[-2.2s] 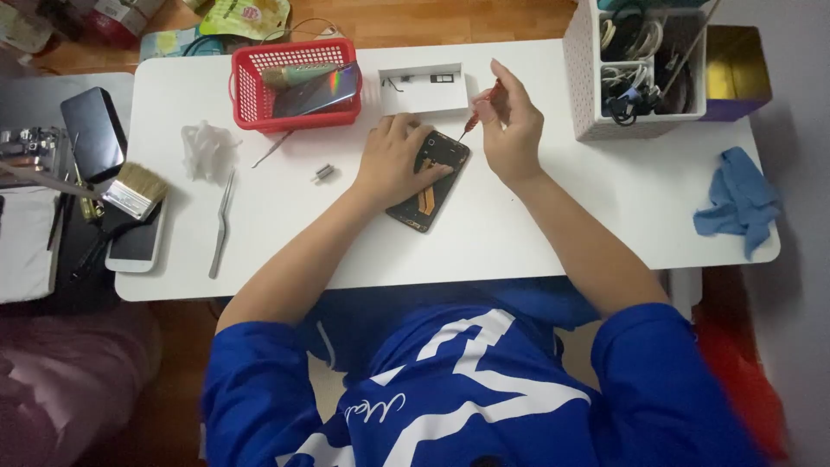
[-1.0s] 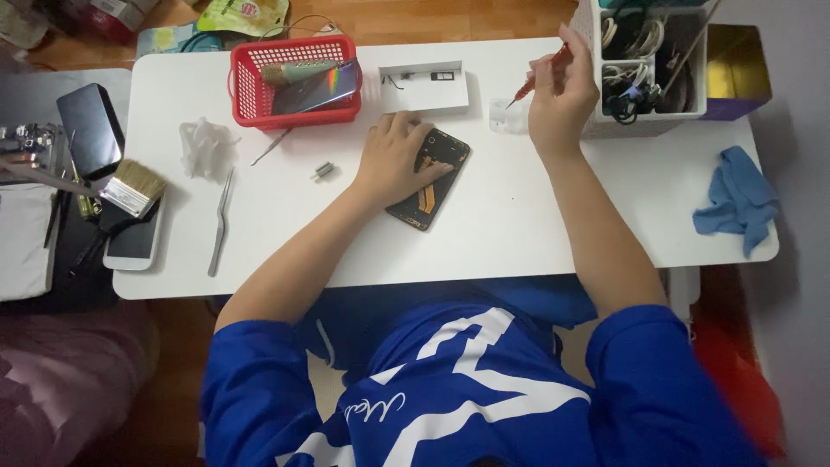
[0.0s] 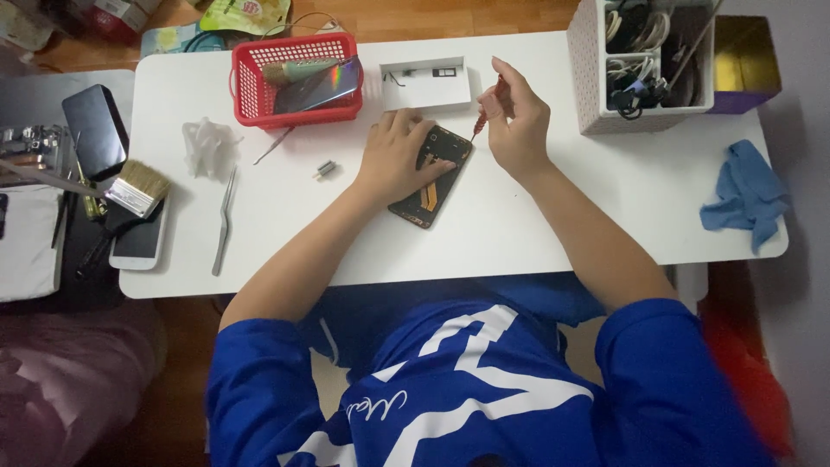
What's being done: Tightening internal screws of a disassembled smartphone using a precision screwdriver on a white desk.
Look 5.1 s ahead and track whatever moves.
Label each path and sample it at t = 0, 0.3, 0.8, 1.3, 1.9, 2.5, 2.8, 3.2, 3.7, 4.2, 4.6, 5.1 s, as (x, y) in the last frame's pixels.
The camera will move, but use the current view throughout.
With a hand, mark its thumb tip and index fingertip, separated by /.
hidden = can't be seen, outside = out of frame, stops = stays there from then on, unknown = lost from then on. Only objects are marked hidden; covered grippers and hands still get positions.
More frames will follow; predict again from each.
red precision screwdriver: (489, 109) (487, 110) (479, 115) (477, 111) (476, 120) stops
right hand: (487, 92)/(491, 65) (483, 96)/(486, 65) (484, 105)/(471, 76) (468, 105)/(467, 76) (476, 105)/(470, 80) (479, 103)/(470, 74) (471, 111)/(463, 86) (474, 105)/(467, 82) (484, 103)/(469, 79) (475, 103)/(476, 71) (468, 108)/(469, 78) (476, 106)/(471, 83)

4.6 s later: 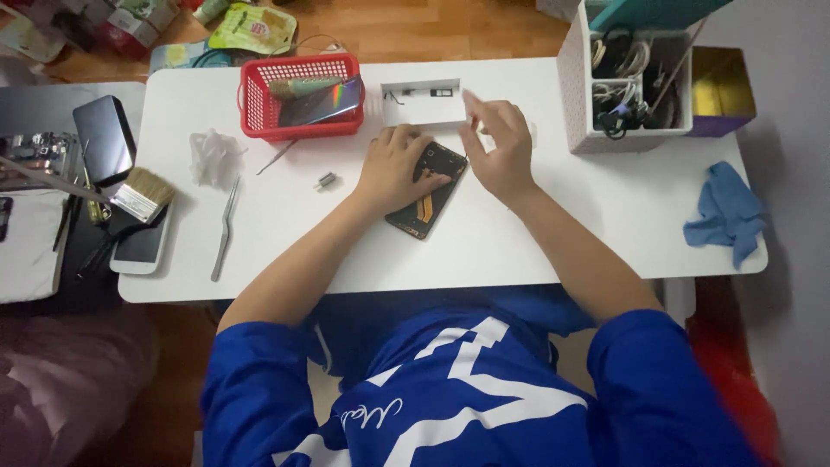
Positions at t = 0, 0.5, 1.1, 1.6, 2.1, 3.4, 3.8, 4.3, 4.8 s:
red precision screwdriver: (472, 130) (472, 135) (477, 133) (487, 129) hidden hidden hidden hidden (509, 105)
right hand: (464, 123)/(464, 94) (471, 121)/(466, 99) (478, 117)/(478, 92) (474, 124)/(472, 120) (466, 157)/(472, 157) (469, 145)/(478, 152) (500, 123)/(502, 128) (505, 119)/(509, 122) (501, 103)/(495, 80)

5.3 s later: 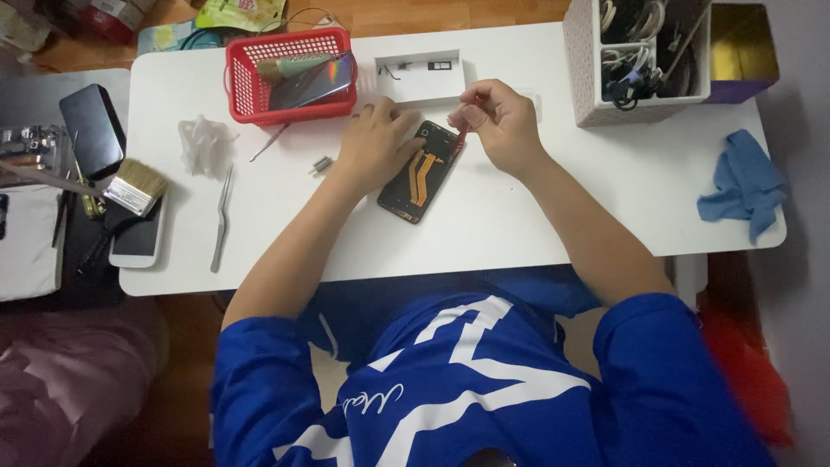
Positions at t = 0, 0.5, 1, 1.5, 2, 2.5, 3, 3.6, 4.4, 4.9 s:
right hand: (466, 105)/(464, 101) (461, 111)/(459, 107) (457, 114)/(454, 107) (459, 112)/(457, 105) (458, 116)/(455, 108) (456, 117)/(450, 106) (453, 120)/(446, 106) (453, 122)/(447, 107) (447, 128)/(448, 105) (448, 125)/(435, 97)

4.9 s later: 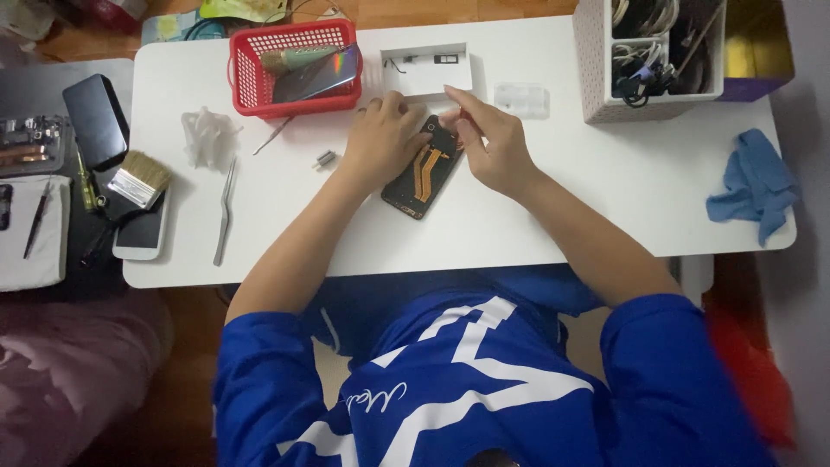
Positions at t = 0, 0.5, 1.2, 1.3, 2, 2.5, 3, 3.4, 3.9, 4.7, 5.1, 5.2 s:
right hand: (455, 120)/(442, 92) (442, 131)/(443, 100) (459, 120)/(445, 92) (447, 129)/(444, 95) (462, 121)/(450, 92) (448, 127)/(441, 100) (453, 121)/(450, 92) (450, 124)/(448, 98) stops

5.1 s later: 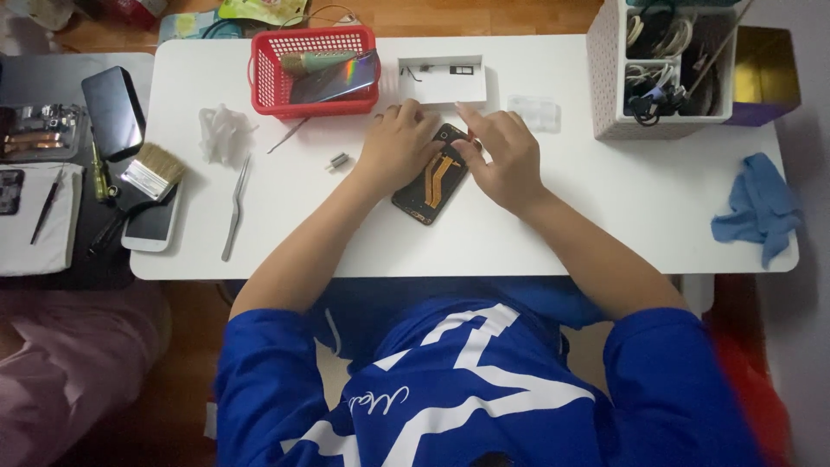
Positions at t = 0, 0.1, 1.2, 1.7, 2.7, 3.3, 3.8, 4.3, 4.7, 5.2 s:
red precision screwdriver: (472, 134) (473, 133) (484, 128) (489, 130) hidden (556, 78) (491, 128) (485, 132) (481, 128) (474, 128)
left hand: (439, 146)/(431, 123) (436, 146)/(431, 123) (441, 144)/(432, 122) (439, 144)/(431, 123) (437, 145)/(433, 121) (441, 143)/(431, 125) (449, 148)/(453, 131) (453, 149)/(456, 136) stops
right hand: (458, 139)/(459, 107) (463, 137)/(462, 106) (477, 124)/(482, 91) (476, 132)/(478, 126) (490, 140)/(491, 140) (546, 64)/(536, 72) (498, 120)/(491, 128) (485, 124)/(483, 132) (465, 133)/(478, 135) (469, 134)/(467, 92)

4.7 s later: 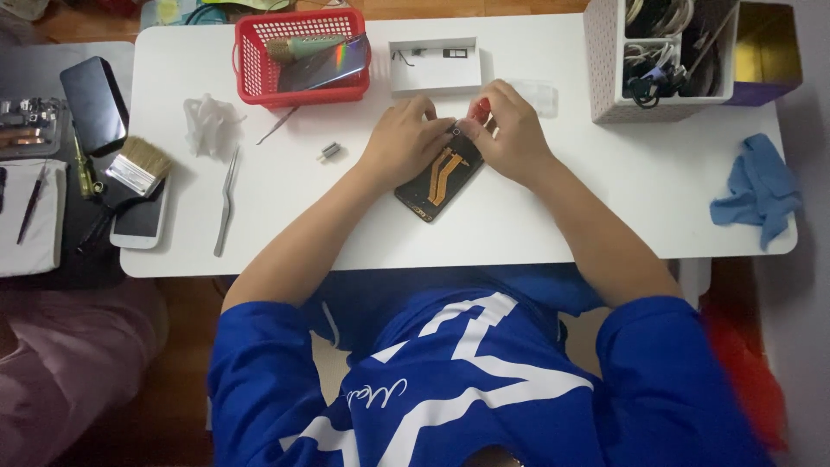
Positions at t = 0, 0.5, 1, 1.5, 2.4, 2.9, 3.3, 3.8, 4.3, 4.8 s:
right hand: (461, 118)/(475, 120) (465, 119)/(462, 75) (474, 109)/(463, 78) (450, 125)/(449, 91) (463, 120)/(452, 87) (455, 121)/(457, 88) (458, 118)/(459, 85) (452, 125)/(455, 94) stops

